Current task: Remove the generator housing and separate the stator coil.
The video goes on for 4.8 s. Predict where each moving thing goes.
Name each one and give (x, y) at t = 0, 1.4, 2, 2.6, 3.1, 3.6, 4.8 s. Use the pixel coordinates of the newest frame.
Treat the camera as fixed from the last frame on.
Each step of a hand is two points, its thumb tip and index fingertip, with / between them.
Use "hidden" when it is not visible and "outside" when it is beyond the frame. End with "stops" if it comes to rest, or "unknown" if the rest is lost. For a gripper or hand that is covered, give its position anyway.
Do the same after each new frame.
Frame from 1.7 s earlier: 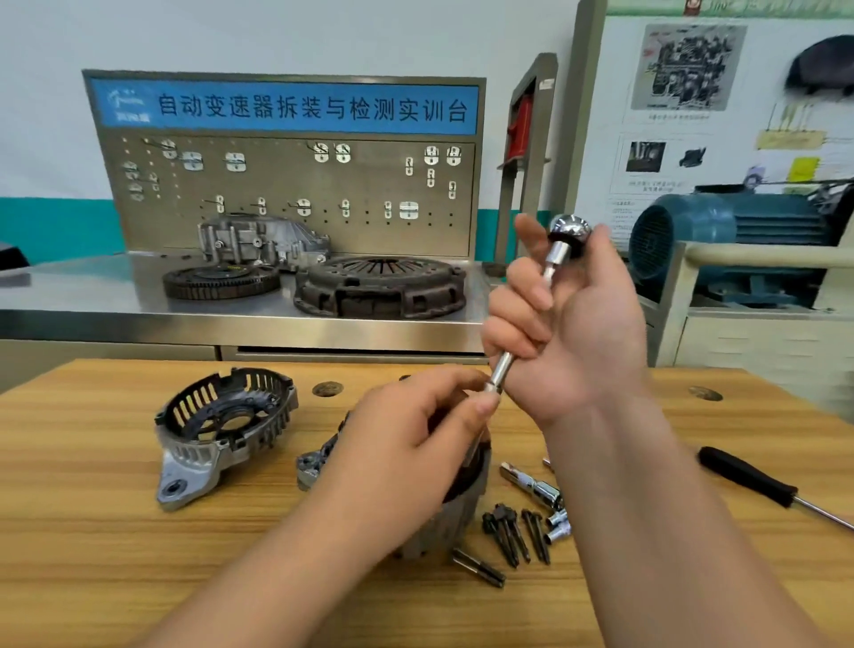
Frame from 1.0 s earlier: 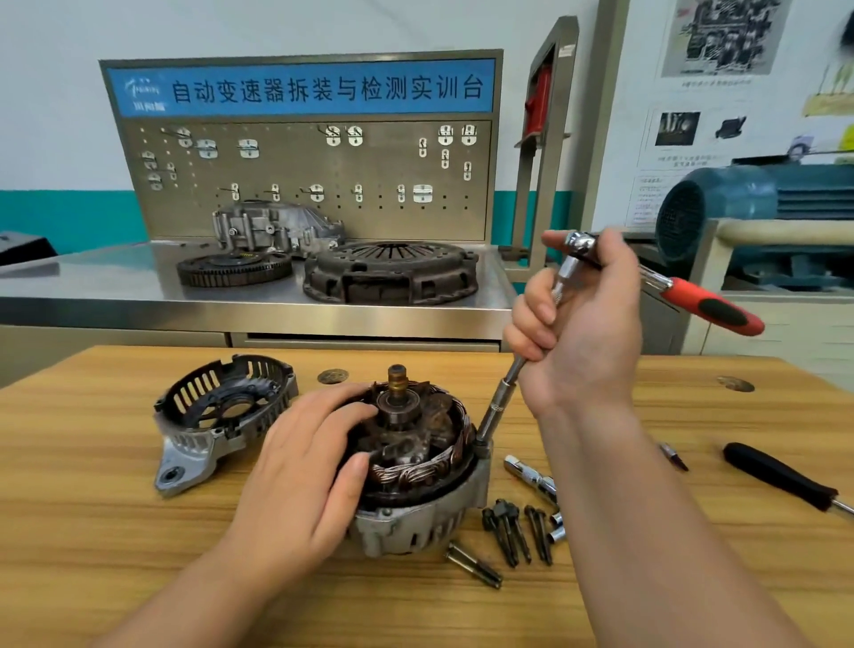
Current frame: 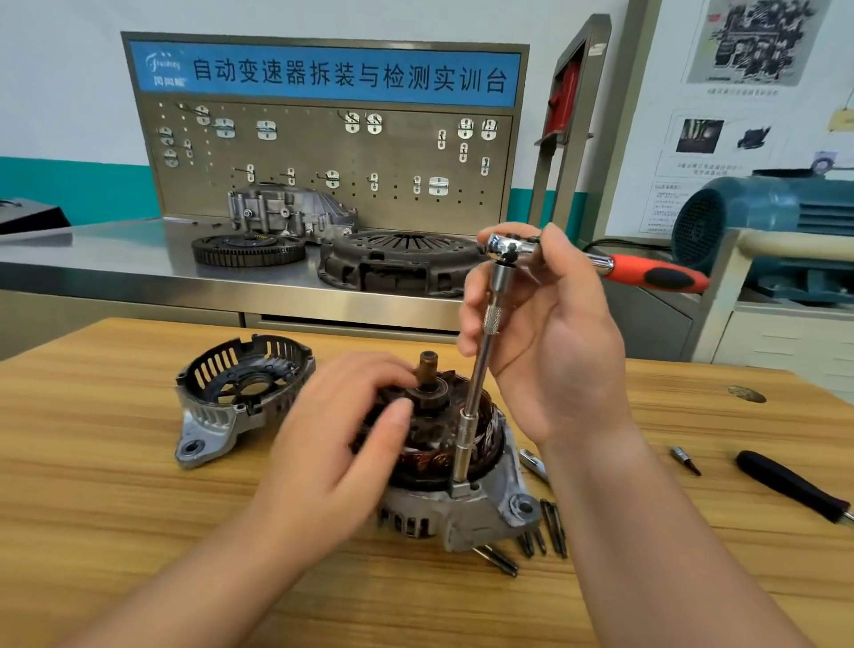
red-handled ratchet wrench with extension and socket: (507, 250) (440, 250) (411, 256) (409, 251) (418, 255) (407, 253) (407, 255)
alternator body with rotor and stator coil: (430, 461) (420, 481) stops
left hand: (401, 395)/(429, 368) (427, 423)/(446, 432) (427, 421)/(443, 427) (427, 420)/(447, 431) (435, 422)/(450, 437) (439, 422)/(456, 430) (426, 425)/(450, 444)
right hand: (533, 232)/(470, 246) (478, 228)/(407, 206) (436, 225)/(406, 150) (418, 241)/(391, 182) (475, 225)/(405, 193) (450, 236)/(399, 194) (433, 225)/(403, 183)

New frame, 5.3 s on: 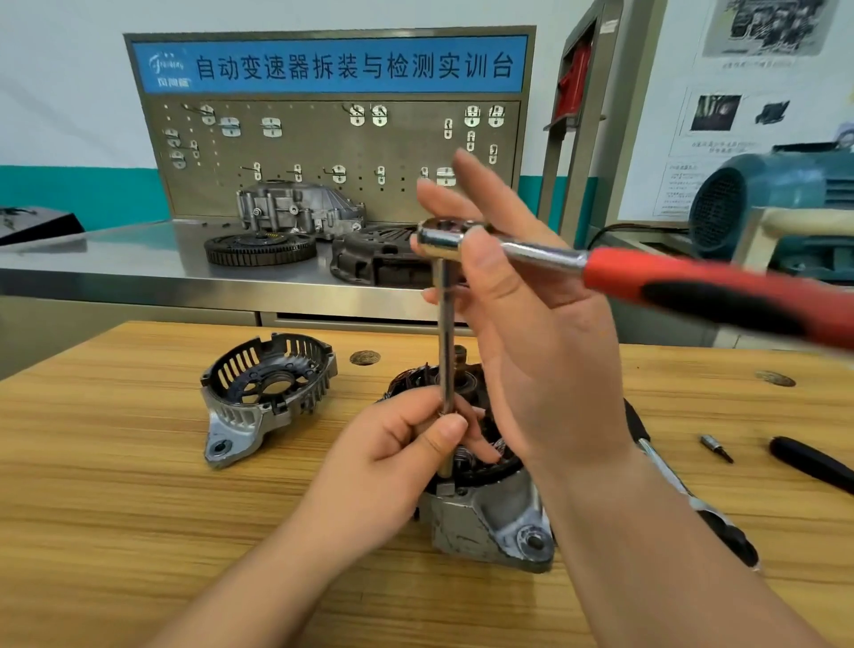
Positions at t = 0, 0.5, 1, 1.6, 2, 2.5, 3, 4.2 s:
red-handled ratchet wrench with extension and socket: (444, 240) (437, 239) (448, 237) (469, 235) (474, 232) (439, 238) (466, 233) (493, 235)
left hand: (464, 416)/(483, 430) (464, 414)/(484, 428) (470, 416)/(492, 425) (477, 424)/(502, 426) (474, 418)/(491, 427) (475, 424)/(498, 414) (484, 422)/(504, 425) (480, 419)/(513, 420)
right hand: (462, 243)/(435, 181) (451, 237)/(426, 156) (455, 226)/(436, 149) (493, 209)/(464, 151) (490, 214)/(483, 134) (440, 232)/(436, 166) (480, 213)/(468, 146) (532, 213)/(460, 191)

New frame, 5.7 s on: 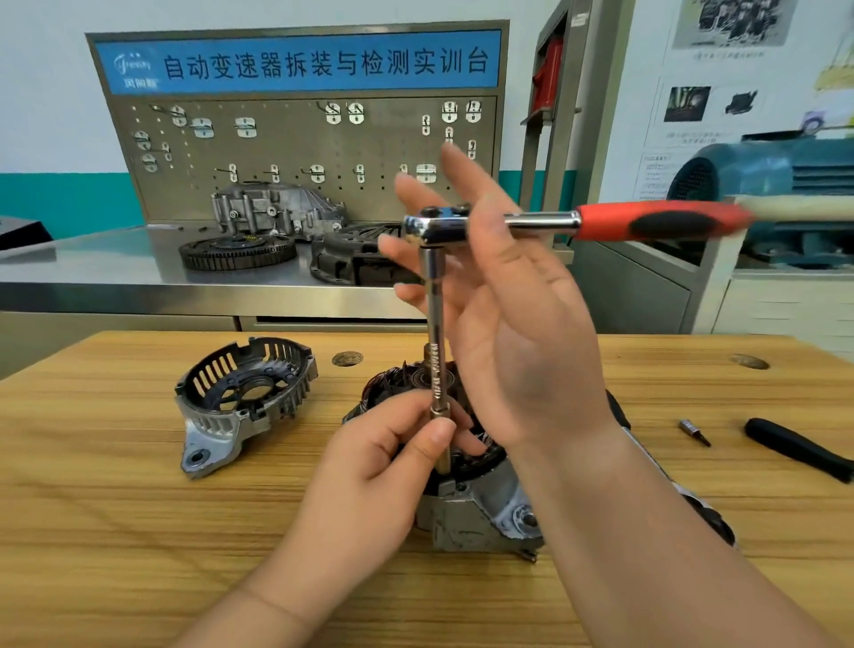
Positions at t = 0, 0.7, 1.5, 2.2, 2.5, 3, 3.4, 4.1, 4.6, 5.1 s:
red-handled ratchet wrench with extension and socket: (435, 228) (445, 221) (457, 226) (432, 224) (444, 222) (437, 224) (457, 221) (454, 218) (442, 220) (445, 219)
left hand: (453, 420)/(483, 430) (458, 424)/(481, 410) (466, 420)/(480, 422) (457, 431)/(481, 426) (459, 423)/(484, 422) (452, 427)/(479, 427) (463, 427)/(485, 424) stops
right hand: (468, 208)/(426, 159) (421, 196)/(417, 122) (495, 197)/(405, 178) (435, 223)/(420, 156) (482, 200)/(427, 162) (467, 194)/(410, 169) (495, 198)/(420, 184) (454, 214)/(443, 145) (450, 218)/(434, 150) (448, 216)/(442, 141)

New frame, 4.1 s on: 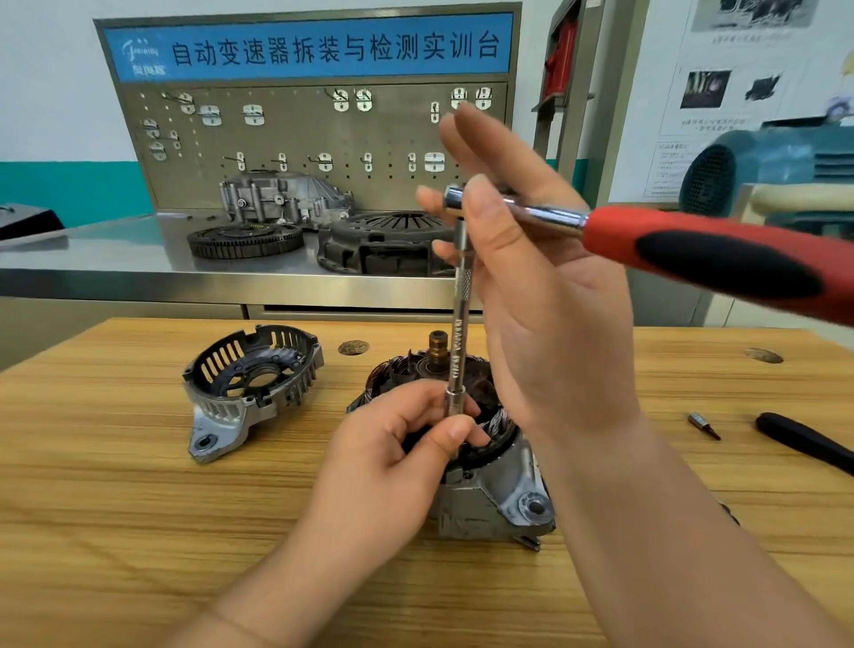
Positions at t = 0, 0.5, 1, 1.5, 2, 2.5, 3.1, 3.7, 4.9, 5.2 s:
left hand: (465, 421)/(489, 412) (470, 423)/(485, 414) (470, 422)/(485, 415) (476, 421)/(492, 409) (474, 420)/(494, 413) (479, 419)/(496, 412) (473, 415)/(499, 401) (474, 409)/(501, 404) (484, 415)/(482, 421) (475, 407)/(484, 408)
right hand: (459, 196)/(448, 124) (454, 201)/(439, 129) (452, 199)/(447, 120) (451, 190)/(445, 114) (470, 186)/(441, 122) (483, 179)/(459, 117) (525, 169)/(447, 141) (520, 173)/(441, 143) (499, 165)/(460, 114) (472, 181)/(461, 107)

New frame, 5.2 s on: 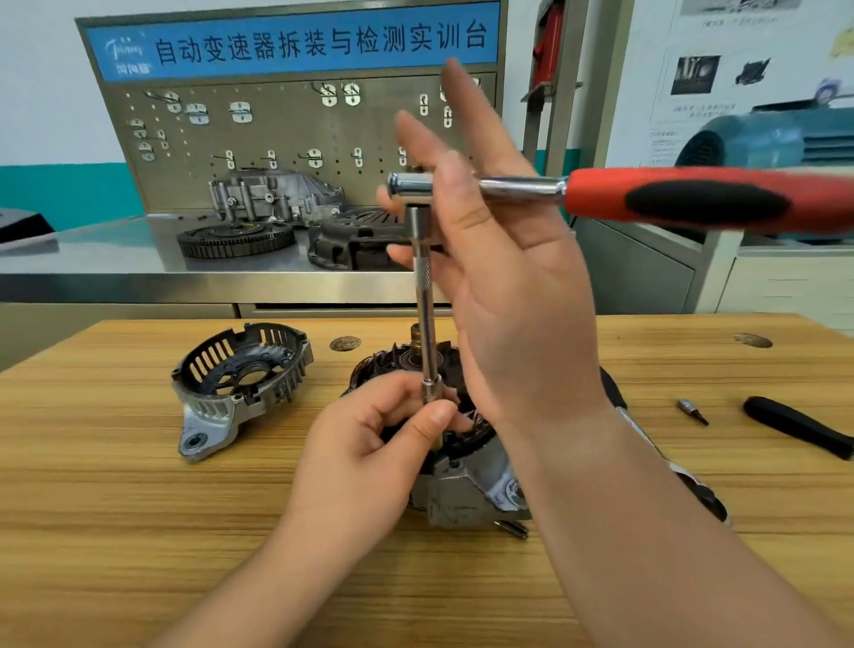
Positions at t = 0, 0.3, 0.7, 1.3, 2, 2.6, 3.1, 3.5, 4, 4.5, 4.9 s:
red-handled ratchet wrench with extension and socket: (416, 187) (440, 184) (420, 186) (455, 186) (412, 187) (414, 190) (425, 188) (410, 187) (400, 189) (384, 198) (461, 162)
left hand: (456, 398)/(465, 398) (470, 391)/(476, 400) (459, 393)/(476, 394) (453, 409)/(479, 399) (466, 400)/(464, 395) (464, 406)/(471, 408) (464, 400)/(477, 407) (466, 407)/(468, 422) (465, 399)/(474, 393) (463, 394)/(467, 395) (452, 389)/(475, 380)
right hand: (438, 169)/(428, 96) (483, 164)/(417, 156) (466, 170)/(415, 133) (490, 164)/(407, 152) (426, 178)/(396, 113) (463, 167)/(396, 145) (478, 167)/(402, 145) (452, 169)/(403, 125) (427, 181)/(392, 134) (406, 176)/(376, 134) (493, 134)/(379, 176)

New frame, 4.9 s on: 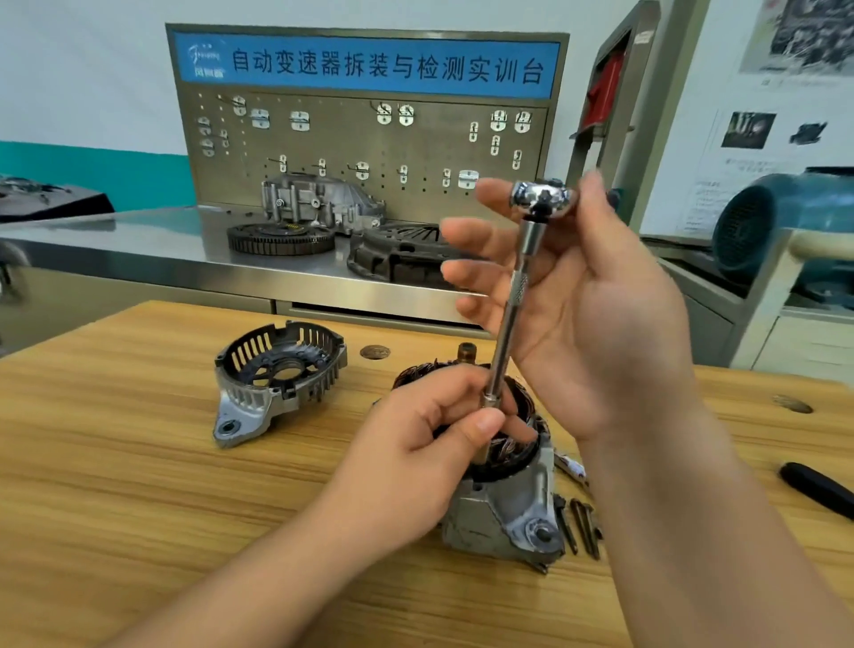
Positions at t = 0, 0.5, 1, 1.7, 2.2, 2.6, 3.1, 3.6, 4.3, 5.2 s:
red-handled ratchet wrench with extension and socket: (540, 199) (477, 188) (434, 199) (458, 243) (491, 252) (690, 328) (813, 449) (751, 501) (741, 514) (741, 514)
alternator body with rotor and stator coil: (483, 464) (483, 464) (483, 464) (483, 464) (483, 464) (483, 464) (483, 464) (483, 464) (463, 450) (375, 397)
small housing bolt: hidden (457, 466) (463, 460) (597, 465) hidden hidden hidden hidden hidden hidden
left hand: (500, 411)/(521, 405) (411, 367)/(443, 375) (372, 357)/(398, 381) (383, 374)/(405, 407) (405, 385)/(419, 424) (532, 494)/(548, 493) (591, 552)/(611, 529) (466, 436)/(487, 431) (372, 406)/(393, 414) (309, 419)/(324, 437)
right hand: (575, 178)/(462, 203) (445, 445)/(470, 453) (429, 454)/(467, 474) (576, 469)/(600, 491) (551, 450)/(561, 439) (691, 302)/(538, 303) (778, 416)/(751, 467) (712, 490)/(743, 526) (502, 505)/(509, 492) (432, 358)/(444, 338)

